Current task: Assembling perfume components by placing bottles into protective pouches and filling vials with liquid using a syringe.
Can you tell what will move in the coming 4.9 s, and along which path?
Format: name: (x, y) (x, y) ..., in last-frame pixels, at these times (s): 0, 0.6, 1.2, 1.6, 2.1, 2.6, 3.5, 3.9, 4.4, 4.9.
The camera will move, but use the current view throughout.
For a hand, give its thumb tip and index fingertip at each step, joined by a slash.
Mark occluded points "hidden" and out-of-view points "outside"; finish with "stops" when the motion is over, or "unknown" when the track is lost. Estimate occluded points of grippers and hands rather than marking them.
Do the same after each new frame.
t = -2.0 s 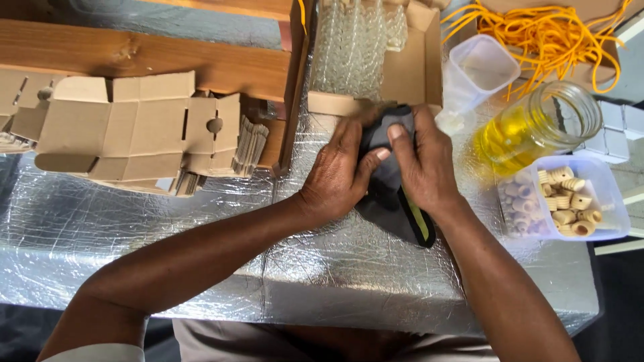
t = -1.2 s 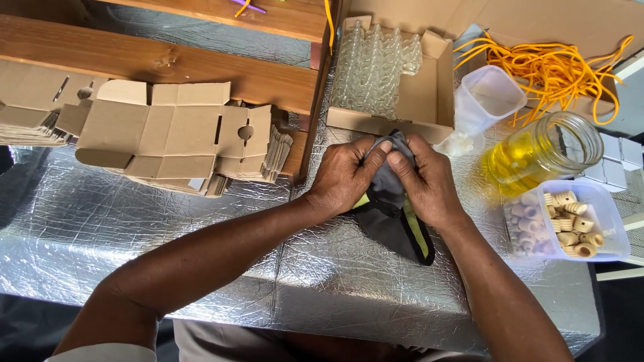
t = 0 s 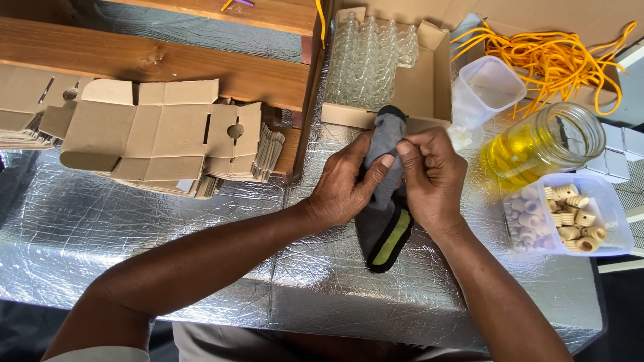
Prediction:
grey cloth with green lining: (385, 193) (363, 208) (363, 204) (356, 204) (354, 201) (357, 199) (349, 201) (354, 199) (351, 195) (350, 194)
left hand: (395, 153)/(392, 140) (375, 144)/(376, 156) (391, 149)/(388, 154) (369, 132)/(374, 154) (370, 136)/(374, 159) (386, 147)/(379, 156) (376, 139)/(363, 168) (387, 143)/(379, 160) (389, 138)/(380, 157) (397, 145)/(389, 170)
right hand: (400, 142)/(402, 140) (377, 162)/(386, 147) (374, 170)/(390, 145) (374, 168)/(385, 146) (372, 166)/(385, 147) (384, 159)/(390, 147) (376, 166)/(383, 155) (380, 165)/(388, 151) stops

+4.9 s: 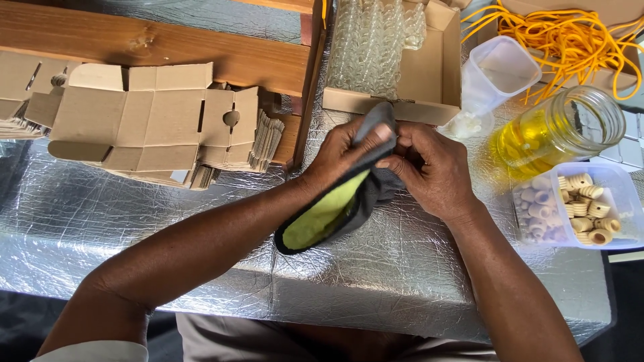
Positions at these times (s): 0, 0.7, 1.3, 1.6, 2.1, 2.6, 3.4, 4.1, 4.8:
grey cloth with green lining: (352, 183) (363, 190) (355, 182) (362, 196) (355, 187) (356, 186) (363, 182) (356, 172) (358, 175)
small clear glass bottle: hidden hidden hidden hidden hidden hidden hidden (386, 146) (399, 141)
left hand: (403, 131)/(393, 158) (409, 150)/(395, 140) (388, 113)/(387, 143) (400, 153)/(393, 154) (389, 126)/(382, 151) (387, 124)/(386, 153) (384, 121)/(370, 123) (359, 100)/(366, 128) (365, 107)/(374, 133)
right hand: (382, 152)/(394, 134) (403, 134)/(394, 126) (391, 137)/(392, 128) (397, 142)/(397, 135) (384, 167)/(389, 135) (404, 133)/(399, 129) (380, 151)/(392, 129) (387, 145)/(392, 127) (388, 141)/(394, 123)

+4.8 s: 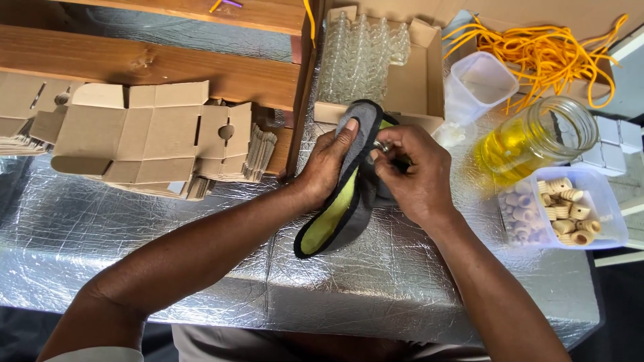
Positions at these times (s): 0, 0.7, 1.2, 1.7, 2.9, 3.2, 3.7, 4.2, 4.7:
grey cloth with green lining: (348, 183) (342, 184) (333, 186) (341, 185) (359, 193) (330, 238) (230, 247) (203, 224) (194, 229)
small clear glass bottle: (385, 150) hidden hidden hidden (415, 118) (414, 120) (393, 145) (383, 154) (389, 149)
left hand: (352, 119)/(362, 144) (351, 123)/(360, 149) (351, 128)/(357, 155) (356, 124)/(362, 154) (371, 122)/(373, 154) (392, 214)/(386, 200) (243, 219)/(285, 222) (301, 297)/(301, 250) (378, 162)/(376, 141)
right hand: (375, 150)/(380, 134) (367, 164)/(369, 146) (360, 167)/(364, 150) (375, 150)/(380, 126) (419, 120)/(418, 106) (420, 122)/(417, 108) (392, 146)/(391, 136) (384, 165)/(386, 145) (388, 165)/(386, 144)

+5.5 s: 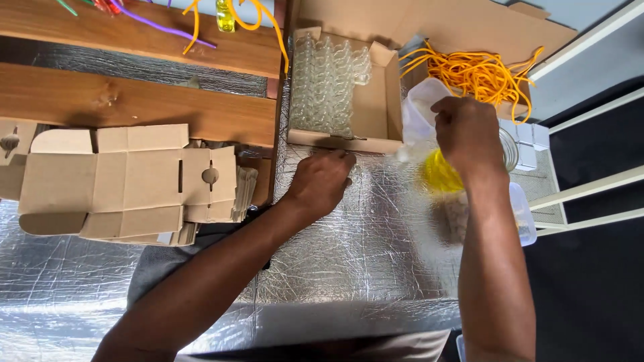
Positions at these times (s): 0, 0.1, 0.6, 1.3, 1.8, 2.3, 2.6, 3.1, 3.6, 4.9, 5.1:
clear plastic syringe: hidden hidden hidden (520, 109) (540, 122) (538, 131) (529, 136) (509, 145) (503, 149) stops
left hand: (344, 182)/(349, 168) (344, 182)/(350, 168) (346, 184)/(347, 173) (387, 188)/(377, 161) (447, 200)/(434, 212) (541, 146)/(521, 139) (530, 141)/(520, 135) (495, 151)/(496, 147) (497, 153)/(494, 141) (482, 151)/(495, 146) (481, 151)/(493, 146)
right hand: (442, 113)/(433, 109) (442, 103)/(432, 100) (424, 122)/(409, 122) (530, 120)/(526, 113) (534, 136)/(544, 129) (536, 158)/(553, 124) (531, 158)/(542, 114) (518, 139)/(522, 138) (508, 146)/(513, 143) (511, 150)/(512, 149) (513, 150)/(512, 147)

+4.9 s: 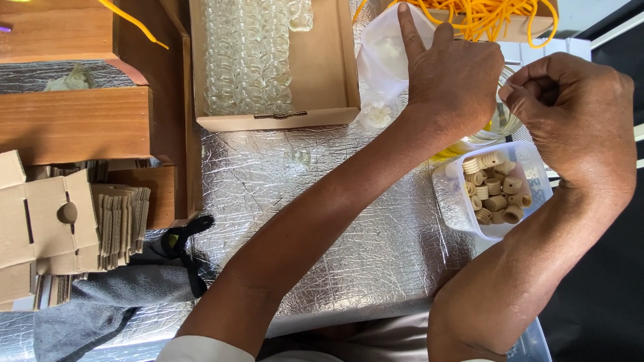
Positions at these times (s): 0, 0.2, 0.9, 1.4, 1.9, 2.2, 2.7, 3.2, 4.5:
clear plastic syringe: (500, 99) (500, 98) (503, 94) (505, 93) (506, 92) (505, 93) (505, 92) (505, 93) (546, 66)
left hand: (468, 98)/(487, 87) (467, 98)/(485, 87) (470, 99)/(487, 85) (472, 98)/(487, 85) (472, 96)/(484, 87) (473, 97)/(485, 88) (471, 96)/(486, 85) (472, 98)/(485, 87) (528, 93)/(505, 79)
right hand: (511, 91)/(512, 88) (514, 90)/(512, 86) (517, 81)/(522, 81) (522, 78)/(529, 76) (531, 73)/(538, 72) (535, 67)/(542, 70) (542, 64)/(551, 67) (550, 63)/(559, 64) (522, 70)/(567, 3)

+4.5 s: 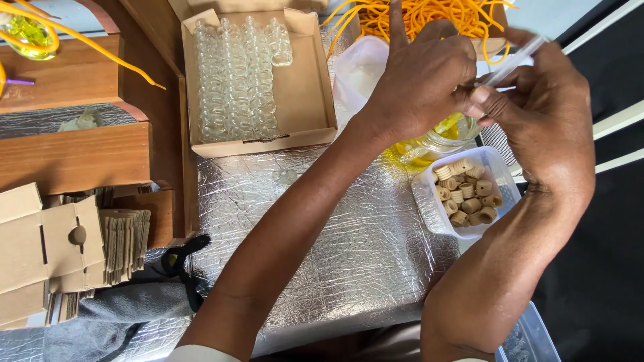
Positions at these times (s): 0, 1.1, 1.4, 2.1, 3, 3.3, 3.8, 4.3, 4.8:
small clear glass bottle: (288, 178) (284, 176) (283, 175) (282, 166) (292, 171) stops
clear plastic syringe: (489, 82) (558, 77) (421, 84) (328, 113) (315, 127) stops
left hand: (480, 105)/(460, 95) (321, 155)/(294, 150) (291, 189)/(280, 165) (290, 175)/(289, 162) (302, 183)/(297, 153) (304, 183)/(299, 156) (304, 184)/(300, 157) (304, 183)/(300, 157) (304, 184)/(301, 163)
right hand: (466, 87)/(494, 31) (601, 41)/(585, 72) (416, 65)/(468, 6) (316, 116)/(370, 60) (305, 123)/(349, 80) (305, 127)/(342, 86) stops

